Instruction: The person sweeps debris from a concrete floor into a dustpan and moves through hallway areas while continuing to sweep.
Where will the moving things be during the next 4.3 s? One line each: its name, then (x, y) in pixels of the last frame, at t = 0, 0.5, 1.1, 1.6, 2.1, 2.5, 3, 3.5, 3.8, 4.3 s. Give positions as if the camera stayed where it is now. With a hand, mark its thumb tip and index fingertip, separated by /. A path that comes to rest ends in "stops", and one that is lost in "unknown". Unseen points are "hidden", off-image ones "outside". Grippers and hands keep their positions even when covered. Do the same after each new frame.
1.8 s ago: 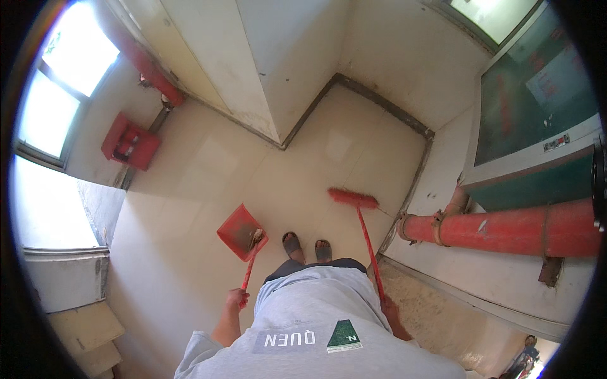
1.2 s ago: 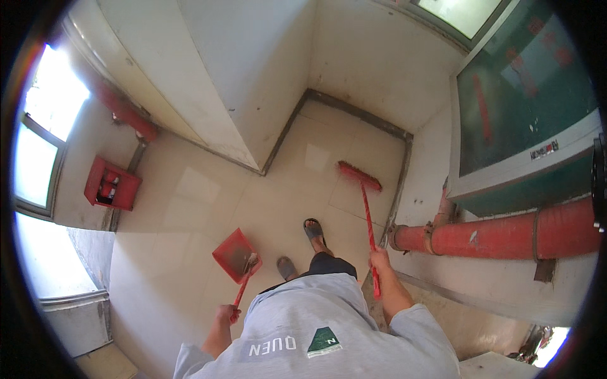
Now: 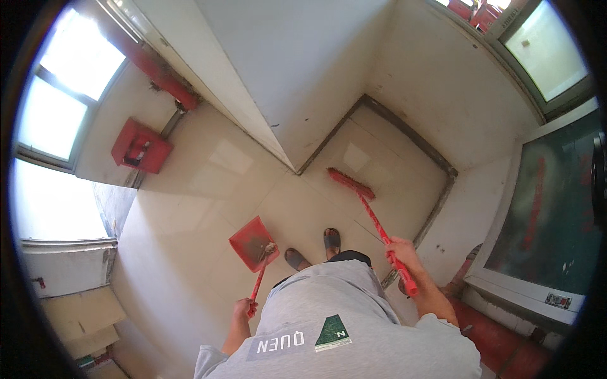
red broom: (374, 218) (380, 152) (346, 216) (299, 215) (356, 213) (375, 212) (364, 218) (301, 229) (298, 216) (278, 217)
red long-handled dustpan: (254, 246) (249, 249) (249, 253) (249, 253) (252, 242) (270, 227) (276, 224) (273, 228) (270, 230) (261, 237)
left hand: (251, 299)/(252, 300) (252, 312)/(253, 311) (257, 308)/(259, 307) (252, 311)/(255, 311) (249, 298)/(251, 298) (248, 268)/(247, 271) (256, 251)/(254, 251) (260, 251)/(259, 249) (265, 249)/(265, 249) (259, 264)/(258, 262)
right hand: (387, 246)/(386, 245) (377, 172)/(377, 174) (378, 257)/(375, 244) (356, 236)/(350, 228) (407, 250)/(403, 241) (406, 260)/(406, 253) (380, 256)/(379, 247) (353, 264)/(349, 252) (347, 261)/(341, 246) (343, 252)/(337, 238)

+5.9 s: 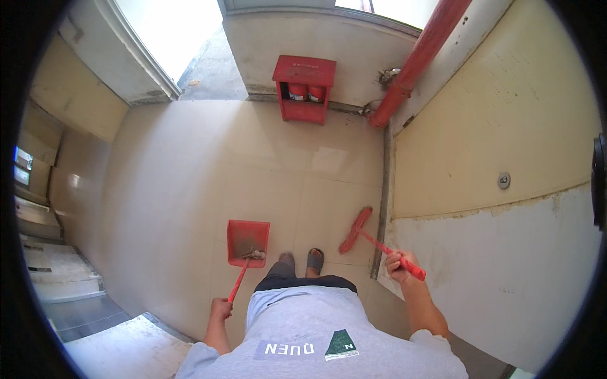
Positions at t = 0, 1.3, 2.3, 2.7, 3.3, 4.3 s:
red broom: (376, 243) (369, 182) (339, 167) (319, 193) (240, 121) (256, 138)
red long-handled dustpan: (248, 246) (246, 209) (240, 199) (230, 202) (220, 196) (216, 198)
left hand: (230, 304)/(232, 305) (221, 268)/(220, 267) (212, 235)/(212, 234) (208, 227)/(209, 229) (210, 225)/(210, 224) (212, 216)/(212, 221)
right hand: (395, 249)/(395, 251) (384, 231)/(385, 217) (357, 207)/(357, 198) (363, 237)/(359, 224) (268, 139)/(265, 131) (275, 163)/(276, 156)

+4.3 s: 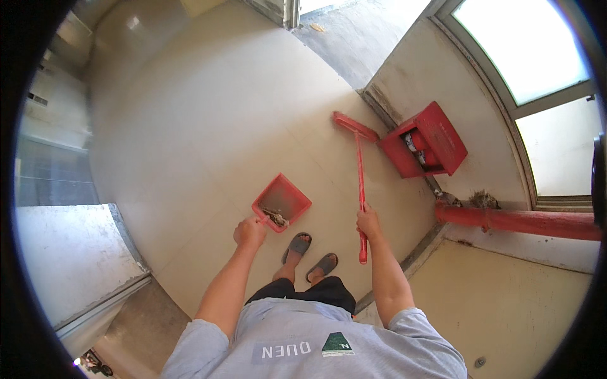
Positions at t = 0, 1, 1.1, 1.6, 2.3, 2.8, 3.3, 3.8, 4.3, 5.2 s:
red broom: (360, 169) (376, 282) (375, 262) (348, 257) (406, 282) (361, 304) (378, 310) (355, 284) (362, 291) (348, 297)
red long-handled dustpan: (281, 204) (288, 223) (283, 227) (257, 234) (312, 227) (330, 231) (334, 243) (333, 243) (335, 240) (318, 228)
left hand: (264, 220)/(260, 222) (227, 244)/(222, 247) (217, 253)/(212, 256) (193, 256)/(191, 253) (244, 229)/(242, 223) (271, 227)/(268, 221) (310, 230)/(304, 221) (308, 235)/(307, 228) (309, 237)/(309, 230) (277, 216)/(278, 212)
right hand: (360, 211)/(363, 201) (379, 346)/(383, 335) (379, 330)/(382, 318) (371, 322)/(370, 307) (385, 314)/(391, 306) (337, 346)/(348, 335) (348, 341)/(361, 331) (341, 351)/(345, 336) (338, 326)/(349, 312) (335, 340)/(340, 327)

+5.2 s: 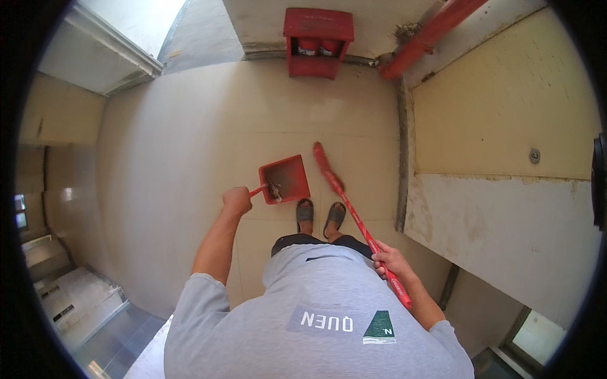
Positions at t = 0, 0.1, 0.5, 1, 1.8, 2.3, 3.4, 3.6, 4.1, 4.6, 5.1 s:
red broom: (352, 211) (330, 198) (328, 180) (338, 188) (351, 241) (323, 245) (307, 266) (270, 266) (257, 253) (267, 239) (167, 218)
red long-handled dustpan: (283, 181) (279, 183) (261, 195) (254, 255) (293, 314) (290, 319) (283, 317) (282, 318) (281, 316) (279, 307) (266, 306)
left hand: (245, 202)/(245, 199) (248, 203)/(247, 200) (240, 233)/(239, 230) (282, 295)/(286, 300) (321, 331)/(327, 332) (311, 333)/(314, 334) (303, 331)/(307, 331) (301, 329)/(308, 332) (304, 329)/(308, 329) (314, 330)/(314, 330) (304, 335)/(307, 336)
right hand: (375, 257)/(373, 241) (380, 253)/(371, 239) (382, 235)/(374, 214) (399, 223)/(393, 208) (375, 246)/(371, 236) (414, 254)/(409, 246) (396, 247)/(391, 239) (336, 250)/(331, 243) (349, 244)/(342, 237) (361, 243)/(359, 234) (198, 206)/(202, 205)

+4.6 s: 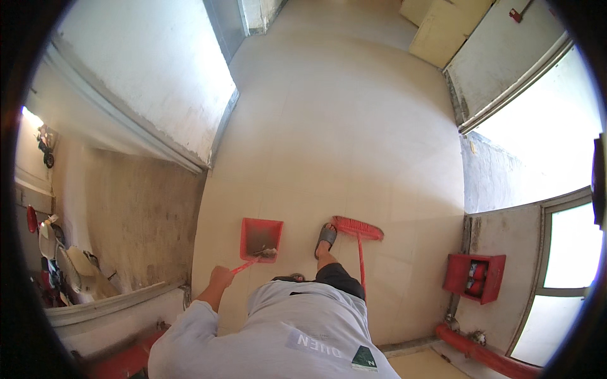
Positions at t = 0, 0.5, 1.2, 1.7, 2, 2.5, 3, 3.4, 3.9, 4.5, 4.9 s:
red broom: (360, 251) (392, 152) (387, 214) (409, 176) (422, 133) (436, 204) (442, 227) (454, 190) (458, 122) (472, 184) (475, 167)
red long-handled dustpan: (260, 243) (267, 231) (285, 185) (311, 140) (332, 129) (354, 139) (388, 129) (398, 125) (396, 124) (395, 126) (400, 126)
left hand: (227, 279)/(226, 279) (230, 273)/(227, 275) (250, 222)/(251, 228) (276, 170)/(276, 176) (296, 151)/(294, 157) (322, 145)/(323, 150) (357, 129)/(359, 133) (371, 129)/(371, 134) (373, 129)/(369, 134) (374, 132)/(369, 134) (380, 134)/(377, 136)
right hand: (367, 337)/(369, 333) (405, 193)/(403, 196) (393, 290)/(393, 290) (418, 239)/(415, 244) (432, 178)/(429, 182) (448, 278)/(446, 282) (452, 295)/(449, 300) (469, 244)/(467, 250) (476, 161)/(474, 169) (486, 228)/(482, 236) (489, 210)/(489, 217)

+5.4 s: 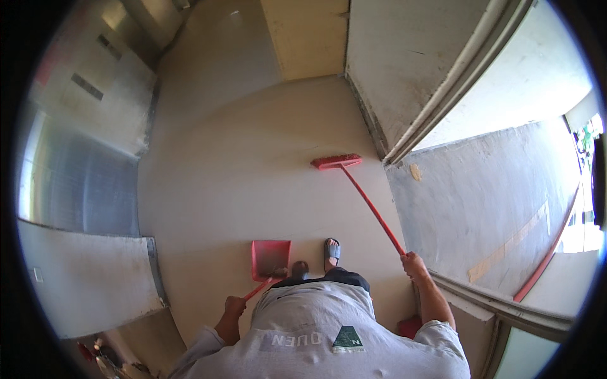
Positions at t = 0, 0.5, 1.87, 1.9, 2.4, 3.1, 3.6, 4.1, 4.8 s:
red broom: (364, 196) (359, 138) (247, 227) (252, 225) (344, 174) (338, 202) (331, 155) (337, 90) (359, 160)
red long-handled dustpan: (270, 262) (269, 264) (252, 277) (252, 278) (247, 272) (245, 244) (249, 234) (245, 227) (245, 203)
left hand: (245, 306)/(243, 309) (249, 323)/(253, 329) (250, 328)/(253, 333) (251, 329)/(253, 333) (243, 318)/(244, 324) (237, 297)/(239, 305) (233, 285)/(234, 291) (242, 295)/(245, 302) (227, 255)/(231, 258)
right hand: (404, 256)/(405, 260) (380, 176)/(380, 177) (314, 226)/(304, 217) (321, 225)/(310, 214) (422, 191)/(417, 184) (377, 260)/(378, 258) (368, 208)/(370, 197) (355, 109)/(354, 110) (400, 233)/(400, 224)

